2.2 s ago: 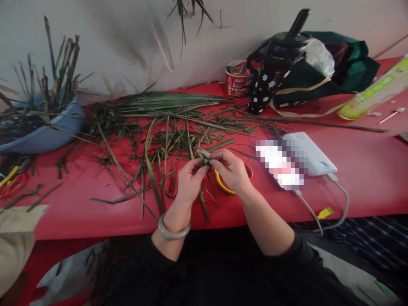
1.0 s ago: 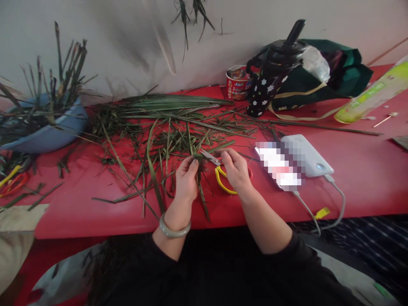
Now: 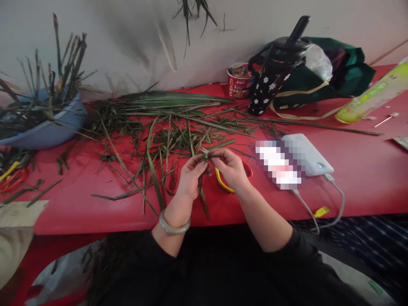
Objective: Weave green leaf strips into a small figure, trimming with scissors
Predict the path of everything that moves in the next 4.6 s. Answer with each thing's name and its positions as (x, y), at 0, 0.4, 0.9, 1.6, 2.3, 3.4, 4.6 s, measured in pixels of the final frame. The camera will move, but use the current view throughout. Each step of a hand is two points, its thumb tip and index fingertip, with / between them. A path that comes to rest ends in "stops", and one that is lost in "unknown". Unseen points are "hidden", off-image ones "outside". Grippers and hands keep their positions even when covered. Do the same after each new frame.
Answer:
small woven leaf figure: (207, 158) (205, 158) (208, 158) (209, 159) (207, 158) (194, 156) (200, 158)
left hand: (208, 163)/(205, 156) (206, 161)/(203, 155) (207, 162)/(205, 156) (206, 161)/(207, 157) (207, 162)/(206, 156) (193, 156)/(192, 150) (199, 158)/(201, 157)
right hand: (213, 159)/(212, 157) (209, 164)/(211, 155) (213, 158)/(215, 157) (214, 158)/(208, 153) (210, 161)/(208, 156) (199, 172)/(198, 171) (203, 164)/(203, 171)

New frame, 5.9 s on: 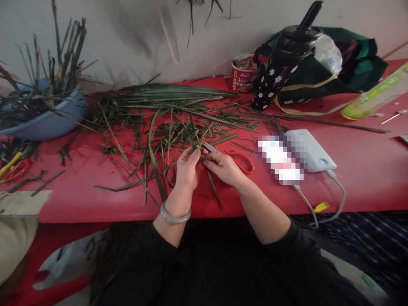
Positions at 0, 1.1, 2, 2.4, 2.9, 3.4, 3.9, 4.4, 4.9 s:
small woven leaf figure: (198, 148) (205, 150) (216, 147) (222, 144) (199, 173) (186, 172) (187, 172) (187, 170) hidden
long tapered green leaf: (208, 172) (208, 172) (208, 172) (208, 172) (208, 172) (208, 172) (207, 174) (219, 167) (220, 171)
left hand: (200, 151)/(200, 149) (206, 153)/(204, 152) (274, 222)/(272, 214) (205, 205)/(208, 201) (184, 189)/(186, 182) (190, 180)/(190, 176) (190, 180)/(189, 177) (188, 178)/(189, 178) (187, 166)/(180, 158)
right hand: (204, 162)/(203, 164) (213, 151)/(211, 153) (217, 148)/(215, 148) (220, 146)/(217, 144) (205, 176)/(202, 171) (212, 187)/(212, 180) (213, 185)/(210, 175) (228, 182)/(224, 170) (231, 186)/(225, 178)

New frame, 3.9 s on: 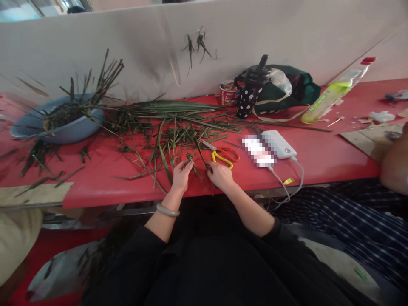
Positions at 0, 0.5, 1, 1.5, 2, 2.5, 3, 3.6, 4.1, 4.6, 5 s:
long tapered green leaf: (205, 162) (214, 156) (215, 157) (216, 168) (205, 154) (203, 149) (198, 139) (188, 133) (188, 132) (197, 144) (198, 126)
left hand: (192, 163)/(192, 162) (191, 162)/(192, 164) (190, 154)/(184, 149) (210, 159)/(212, 158) (208, 160)/(206, 159) (211, 162)/(207, 162) (210, 165)/(208, 165) (209, 166)/(207, 165) (210, 168)/(209, 168) (209, 168)/(209, 168) (209, 169)/(205, 160)
right hand: (209, 170)/(207, 163) (221, 165)/(217, 158) (222, 167)/(218, 163) (226, 189)/(225, 188) (221, 200)/(219, 194) (216, 184)/(215, 182) (215, 179)/(214, 177) (215, 180)/(214, 179) (216, 181)/(214, 179) (214, 184)/(213, 181) (213, 162)/(210, 156)

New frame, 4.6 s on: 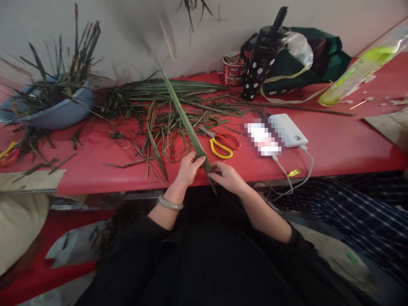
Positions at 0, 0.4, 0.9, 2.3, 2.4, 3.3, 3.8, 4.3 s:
long tapered green leaf: (189, 129) (190, 108) (183, 120) stops
short broad green leaf strip: hidden hidden (211, 110) (207, 145) (207, 151) (198, 147) (194, 148) (194, 152)
left hand: (205, 157)/(205, 157) (205, 158)/(201, 148) (207, 161)/(208, 156) (204, 158)/(207, 156) (204, 159)/(207, 156) (202, 155)/(203, 152) (200, 155)/(200, 152) (198, 156)/(200, 155)
right hand: (210, 175)/(209, 171) (209, 150)/(207, 143) (225, 123)/(221, 121) (222, 147)/(217, 145) (221, 150)/(215, 149) (215, 151)/(212, 148) (205, 161)/(204, 159) (207, 160)/(205, 160)

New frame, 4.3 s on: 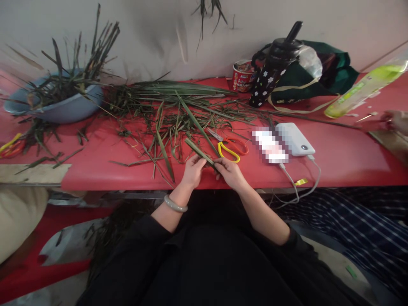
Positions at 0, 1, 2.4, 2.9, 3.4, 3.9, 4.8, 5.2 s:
short broad green leaf strip: (203, 155) (203, 160) (209, 181) (209, 167) (203, 158) (204, 151) (222, 150) (216, 146)
left hand: (207, 159)/(209, 158) (185, 145)/(189, 148) (198, 157)/(197, 156) (210, 166)/(209, 171) (209, 166)/(210, 168) (209, 165)/(207, 171) (211, 166)/(214, 168) (210, 166)/(211, 162)
right hand: (216, 164)/(214, 164) (216, 166)/(215, 168) (207, 185)/(212, 187) (213, 180)/(214, 182) (219, 175)/(213, 169) (217, 175)/(209, 170) (214, 170)/(210, 170) (213, 169)/(206, 166)

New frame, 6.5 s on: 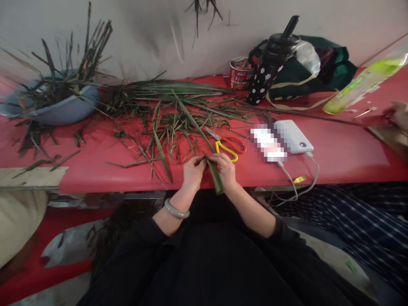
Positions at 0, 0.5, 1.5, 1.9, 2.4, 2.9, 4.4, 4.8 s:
short broad green leaf strip: (215, 177) (233, 159) (228, 147) (226, 147) (227, 147) (227, 146) (203, 175) (226, 152)

